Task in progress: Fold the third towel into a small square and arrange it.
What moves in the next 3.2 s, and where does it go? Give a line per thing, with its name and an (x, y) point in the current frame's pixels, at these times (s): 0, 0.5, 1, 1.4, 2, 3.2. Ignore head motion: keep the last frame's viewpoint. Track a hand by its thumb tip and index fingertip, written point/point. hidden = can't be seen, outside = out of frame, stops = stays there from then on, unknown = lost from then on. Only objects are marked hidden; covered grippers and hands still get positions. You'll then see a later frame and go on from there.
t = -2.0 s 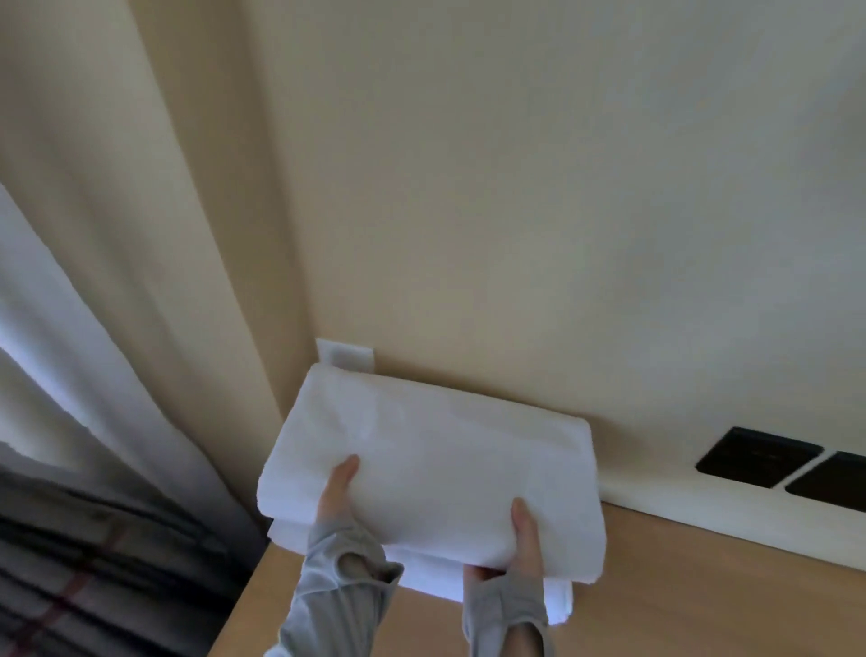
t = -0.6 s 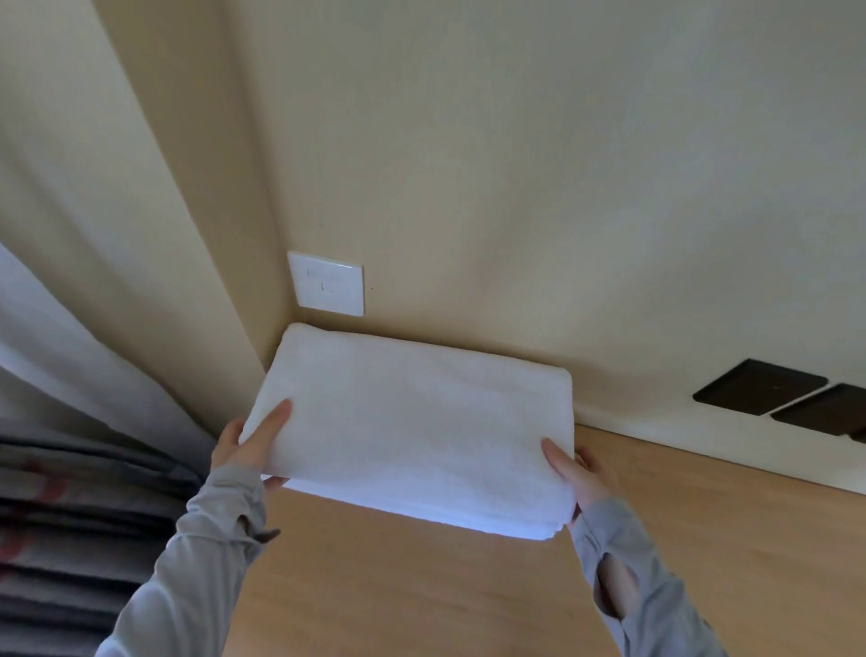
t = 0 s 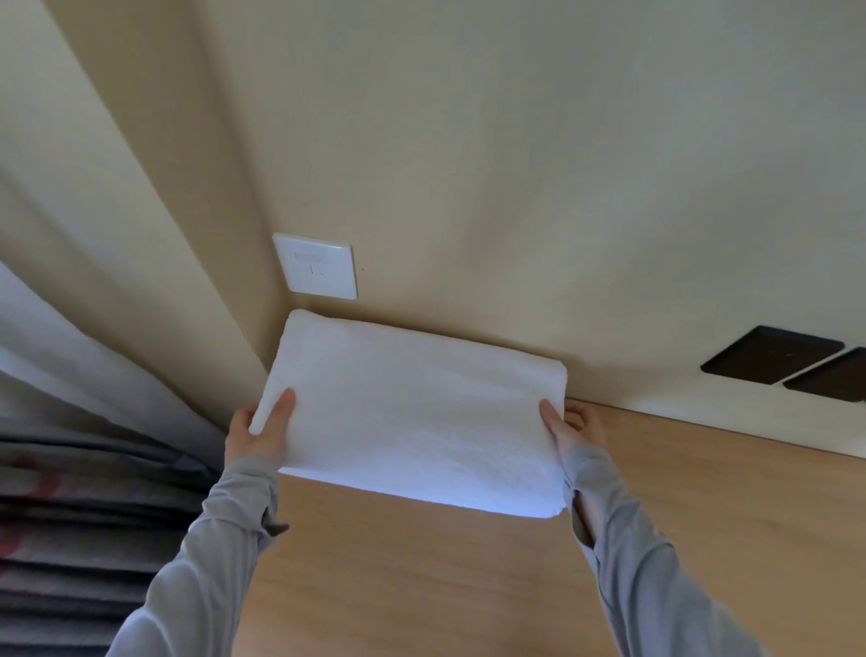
folded white towel: (417, 413) (412, 408) (409, 403) (410, 392) (410, 392) hidden
left hand: (287, 392)/(264, 406) (297, 412)/(277, 444) (339, 425)/(333, 447) (408, 455)/(404, 478) outside outside
right hand: (539, 405)/(555, 409) (552, 437)/(570, 443) (549, 491)/(559, 498) (573, 519)/(602, 483) outside outside

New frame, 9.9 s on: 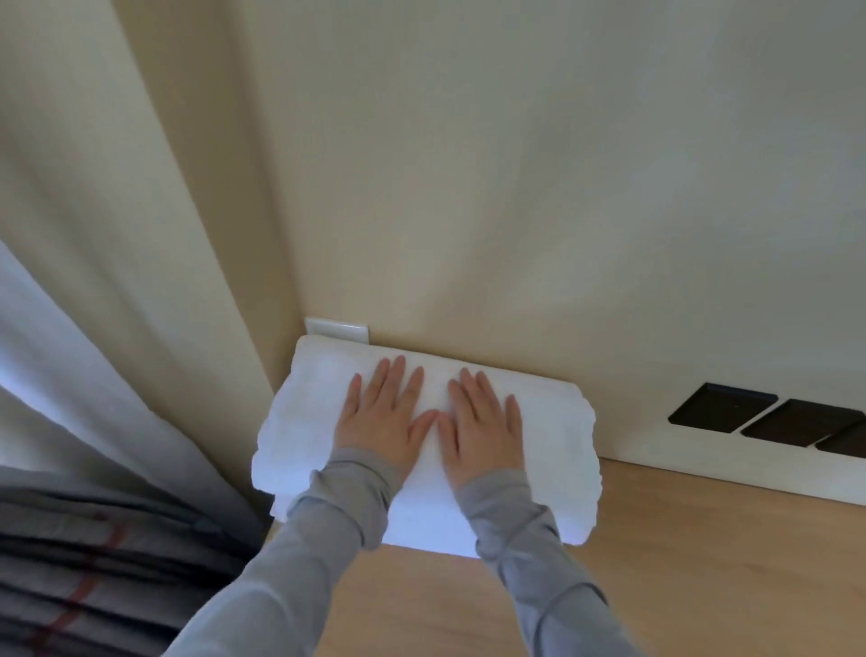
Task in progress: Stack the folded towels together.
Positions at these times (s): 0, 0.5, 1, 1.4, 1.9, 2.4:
left hand: (431, 403)/(418, 354) (359, 397)/(340, 350) (377, 503)/(362, 401) (364, 493)/(340, 395) outside unknown
right hand: (444, 405)/(454, 373) (517, 416)/(533, 378) (471, 514)/(500, 417) (504, 504)/(518, 425) outside unknown

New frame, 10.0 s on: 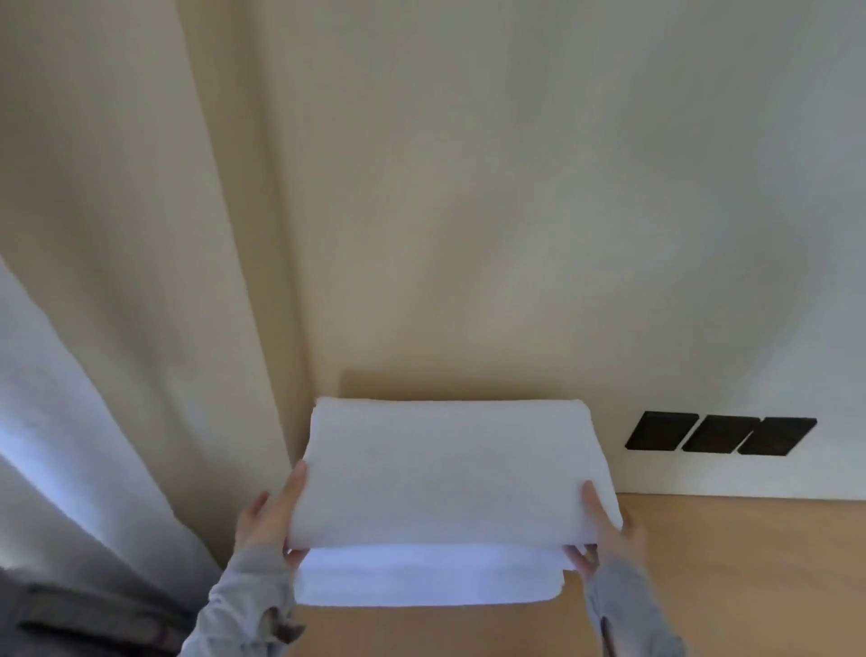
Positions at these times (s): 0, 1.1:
left hand: (307, 462)/(291, 485) (325, 412)/(302, 420)
right hand: (575, 480)/(594, 500) (552, 419)/(574, 424)

